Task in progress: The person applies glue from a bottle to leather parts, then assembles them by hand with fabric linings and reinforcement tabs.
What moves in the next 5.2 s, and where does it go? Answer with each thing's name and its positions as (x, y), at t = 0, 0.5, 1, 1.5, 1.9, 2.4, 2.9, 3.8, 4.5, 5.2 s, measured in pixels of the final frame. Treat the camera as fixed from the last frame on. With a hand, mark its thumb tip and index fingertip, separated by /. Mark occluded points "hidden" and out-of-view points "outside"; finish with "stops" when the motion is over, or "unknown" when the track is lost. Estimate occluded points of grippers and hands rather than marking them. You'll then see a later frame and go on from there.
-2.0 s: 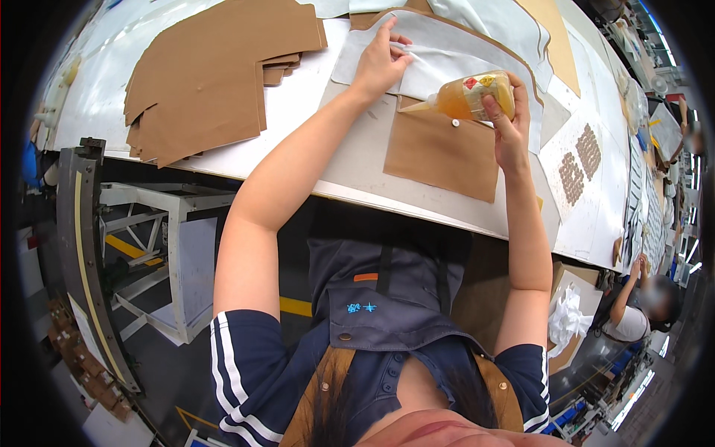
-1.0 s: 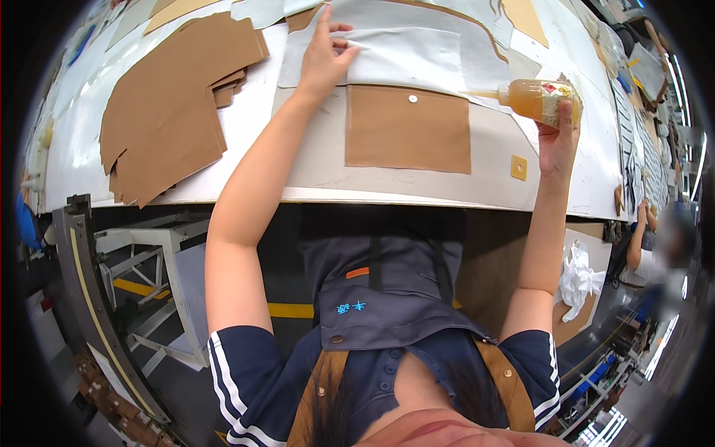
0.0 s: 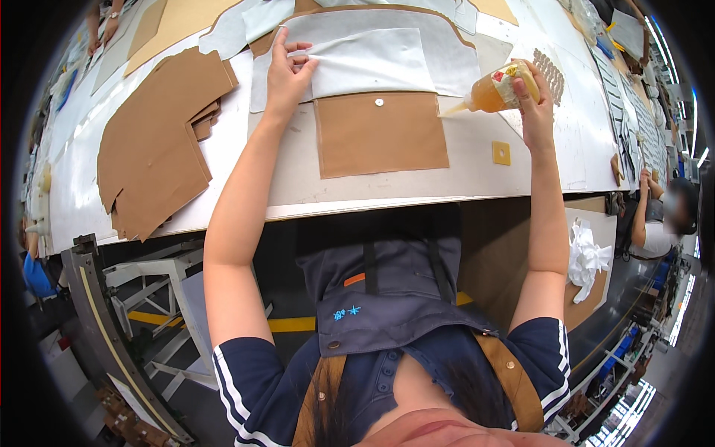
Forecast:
glue squeeze bottle: (500, 89) (510, 129) (514, 200) (488, 213) (445, 215) (392, 215) (462, 207) (482, 217) (576, 169) (583, 167)
left hand: (317, 60)/(289, 29) (314, 59)/(287, 29) (314, 59)/(286, 30) (313, 59)/(284, 29) (312, 60)/(284, 28) (316, 60)/(286, 28) (312, 61)/(284, 28) (312, 61)/(285, 29) (314, 56)/(279, 30) (328, 38)/(297, 16)
right hand: (518, 79)/(516, 63) (528, 120)/(523, 97) (525, 205)/(541, 192) (490, 220)/(521, 210) (435, 227)/(482, 210) (386, 239)/(432, 202) (471, 218)/(499, 201) (484, 231)/(515, 213) (593, 184)/(571, 153) (541, 110)/(522, 92)

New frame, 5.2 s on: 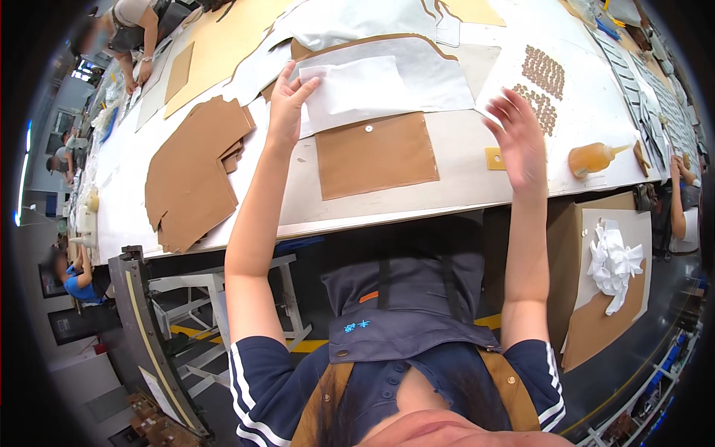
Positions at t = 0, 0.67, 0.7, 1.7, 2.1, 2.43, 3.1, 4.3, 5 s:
white fabric lining: (363, 85) (365, 94) (366, 96) (366, 87) (367, 89) (368, 110) (367, 115) (368, 109) (368, 109)
small white round tab: hidden hidden hidden hidden (279, 90) (321, 162) hidden hidden hidden
left hand: (319, 79)/(296, 62) (321, 79)/(299, 61) (323, 80)/(302, 62) (306, 78)/(291, 63) (307, 126)/(284, 97) (324, 186)/(322, 163) (303, 195)/(297, 172) (375, 229)/(363, 180) (436, 156)/(415, 106)
right hand: (524, 107)/(504, 92) (347, 65)/(355, 67) (343, 69)/(352, 68) (406, 61)/(414, 60) (436, 113)/(431, 112) (445, 166)/(436, 163) (428, 194)/(409, 172) (399, 221)/(413, 172) (467, 186)/(473, 170)

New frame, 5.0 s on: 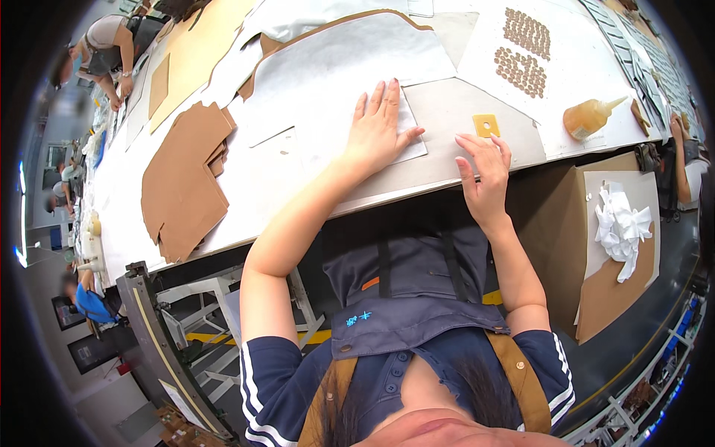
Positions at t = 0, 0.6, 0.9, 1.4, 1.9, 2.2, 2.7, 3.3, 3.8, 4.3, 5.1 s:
white fabric lining: (338, 89) (338, 89) (338, 89) (338, 89) (338, 89) (338, 89) (338, 89) (345, 94) (344, 89) (355, 57) hidden
brown leather panel: hidden hidden hidden hidden hidden hidden hidden hidden hidden (389, 169) (332, 132)
small white round tab: hidden hidden (396, 83) (422, 99) (318, 87) (281, 109) (435, 141) (346, 122) (340, 117) (337, 98) (321, 142)
left hand: (421, 129)/(393, 81) (422, 136)/(399, 84) (438, 130)/(400, 84) (455, 156)/(420, 102) (352, 127)/(316, 89) (333, 142)/(287, 109) (445, 213)/(432, 143) (387, 176)/(342, 127) (386, 164)/(339, 122) (418, 155)/(373, 104) (334, 183)/(317, 147)
right hand: (457, 157)/(461, 139) (452, 155)/(458, 139) (450, 155)/(458, 140) (470, 158)/(469, 147) (502, 164)/(486, 151) (497, 165)/(479, 151) (494, 123)/(477, 109) (412, 88)/(408, 98) (402, 78)/(396, 90) (334, 24)/(335, 11) (409, 136)/(402, 128)

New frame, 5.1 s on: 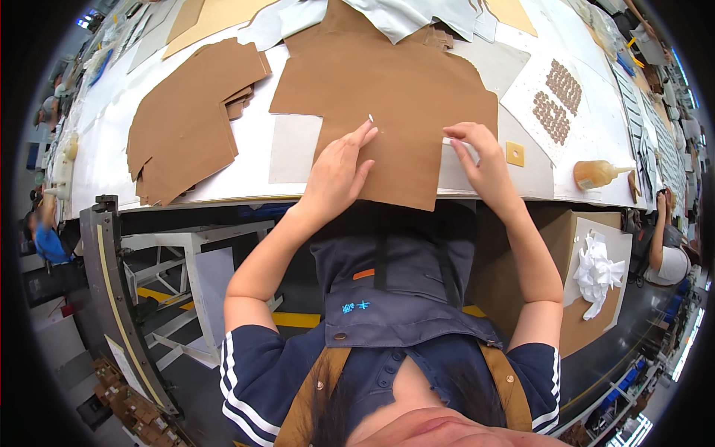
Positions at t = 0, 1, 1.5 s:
small white round tab: (371, 117) (373, 116) (386, 115)
left hand: (367, 163)/(368, 121) (367, 158)/(377, 118) (364, 155)/(383, 115)
right hand: (455, 142)/(451, 132) (411, 149)/(399, 137) (410, 146)/(400, 141)

